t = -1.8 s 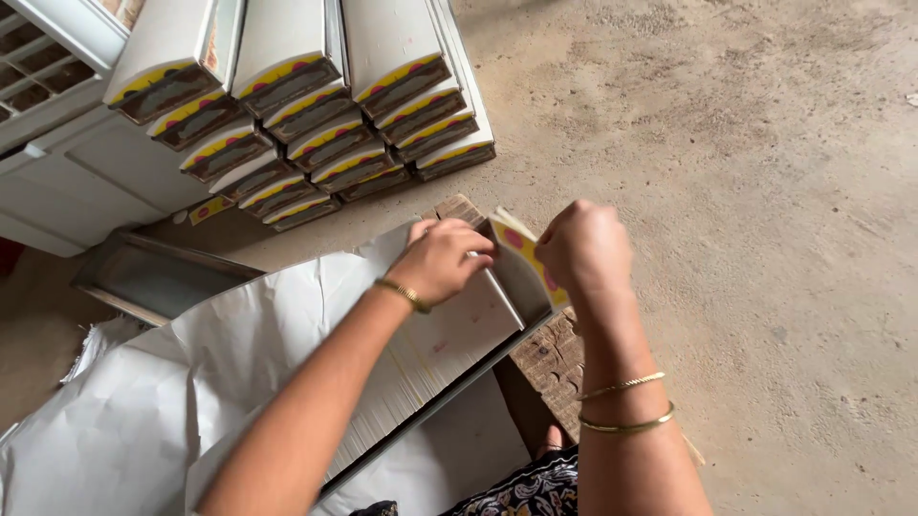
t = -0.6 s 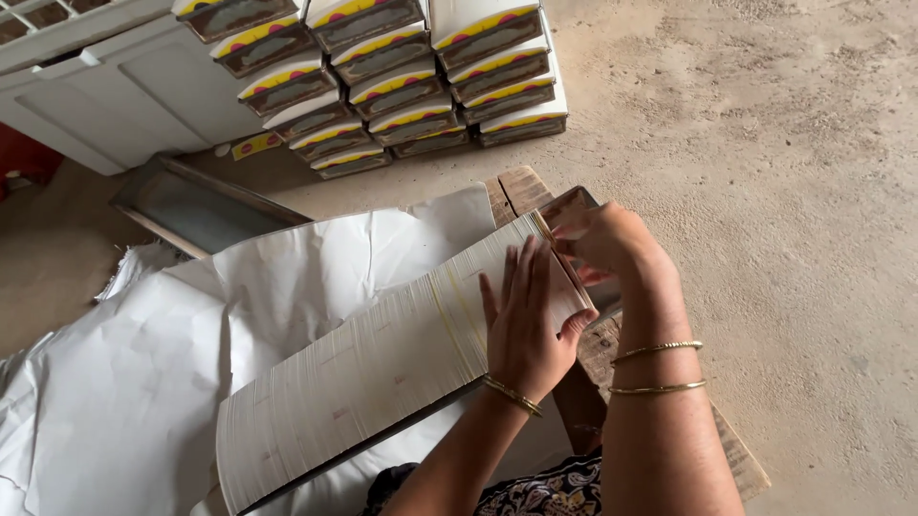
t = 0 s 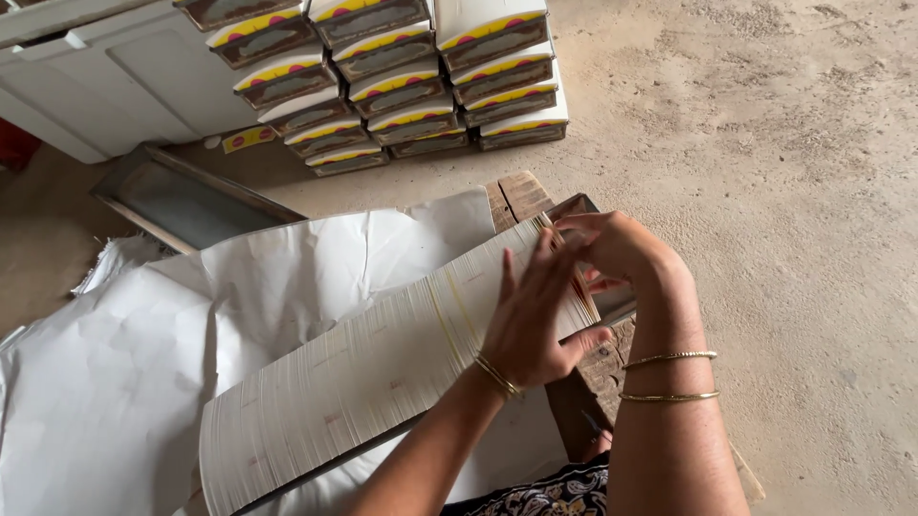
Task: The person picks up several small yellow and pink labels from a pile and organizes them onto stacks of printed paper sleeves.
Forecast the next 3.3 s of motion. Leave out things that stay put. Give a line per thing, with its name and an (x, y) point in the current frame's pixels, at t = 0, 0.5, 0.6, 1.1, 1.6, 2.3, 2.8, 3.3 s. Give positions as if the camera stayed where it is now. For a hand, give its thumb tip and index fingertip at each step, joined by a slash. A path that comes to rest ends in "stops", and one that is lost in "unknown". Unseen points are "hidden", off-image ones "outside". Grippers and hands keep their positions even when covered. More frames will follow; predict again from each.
left hand: (610, 333)/(566, 232) (525, 254)/(488, 209) (523, 247)/(492, 210) (535, 214)/(521, 200) (539, 226)/(538, 221) (545, 248)/(500, 238) (559, 325)/(518, 239) (572, 338)/(528, 251)
right hand: (587, 261)/(558, 218) (574, 275)/(539, 229) (575, 279)/(538, 228) (561, 278)/(540, 237) (570, 284)/(538, 242) (561, 305)/(545, 263) (556, 287)/(543, 265) (560, 280)/(542, 241)

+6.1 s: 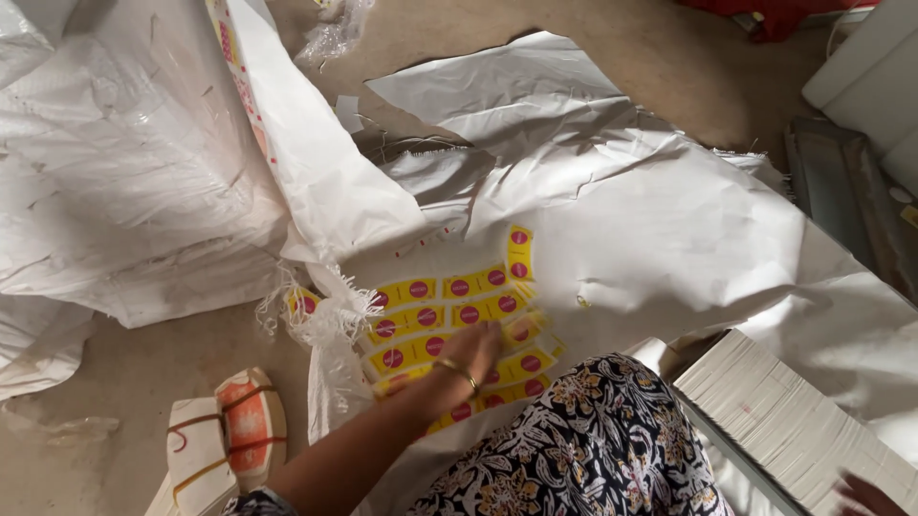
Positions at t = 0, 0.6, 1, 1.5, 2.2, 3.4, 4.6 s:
second bunch of yellow and pink paper sleeves: (514, 335) (498, 324) (523, 339) (516, 345) (517, 343) (636, 421) (639, 468)
left hand: (503, 343)/(494, 346) (511, 376)/(509, 332) (508, 360)/(504, 349) (505, 339)/(503, 334) (493, 320)/(502, 292) (452, 337)/(448, 305) (645, 442)/(646, 396)

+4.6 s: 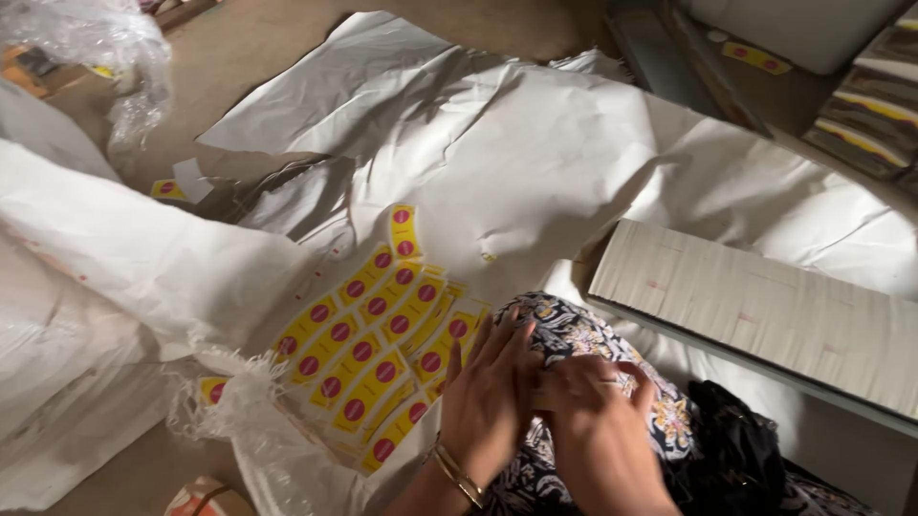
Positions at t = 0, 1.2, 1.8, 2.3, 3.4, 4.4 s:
second bunch of yellow and pink paper sleeves: (542, 381) (521, 396) (547, 373) outside outside outside
left hand: (526, 357)/(520, 316) (449, 356)/(490, 311) (518, 374)/(539, 359) outside outside outside
right hand: (564, 408)/(556, 375) (567, 412)/(554, 366) (626, 421)/(611, 392) outside outside outside

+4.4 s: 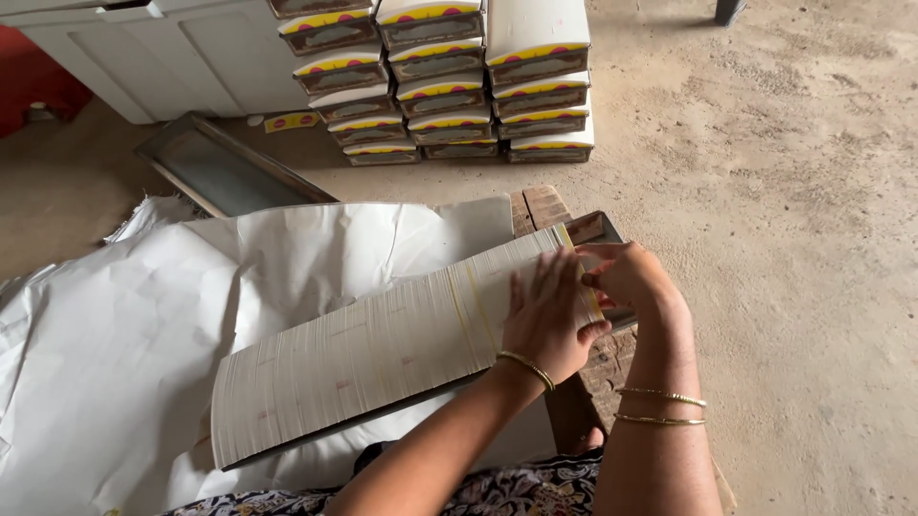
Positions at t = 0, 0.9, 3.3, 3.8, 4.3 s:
left hand: (615, 330)/(573, 252) (556, 256)/(562, 217) outside outside outside

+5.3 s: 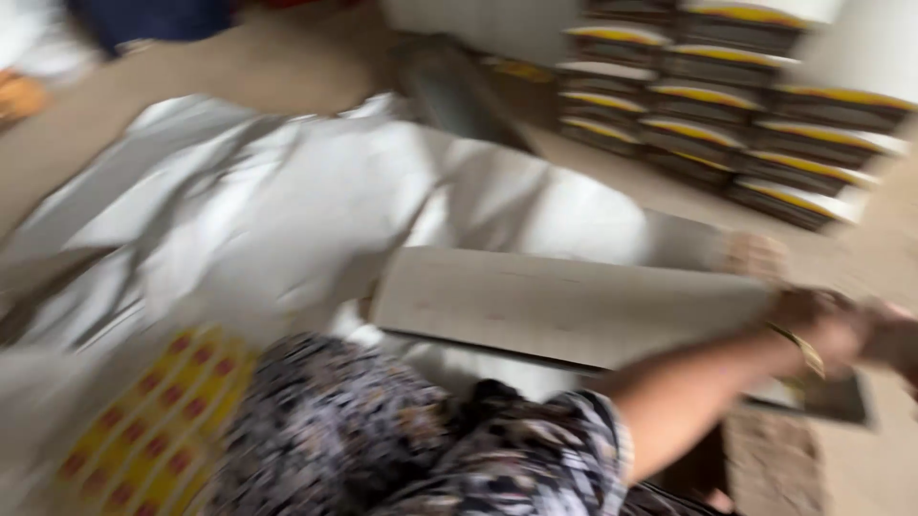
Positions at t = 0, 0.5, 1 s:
left hand: (870, 359)/(896, 319) (310, 320)/(307, 307) (210, 362)/(206, 351)

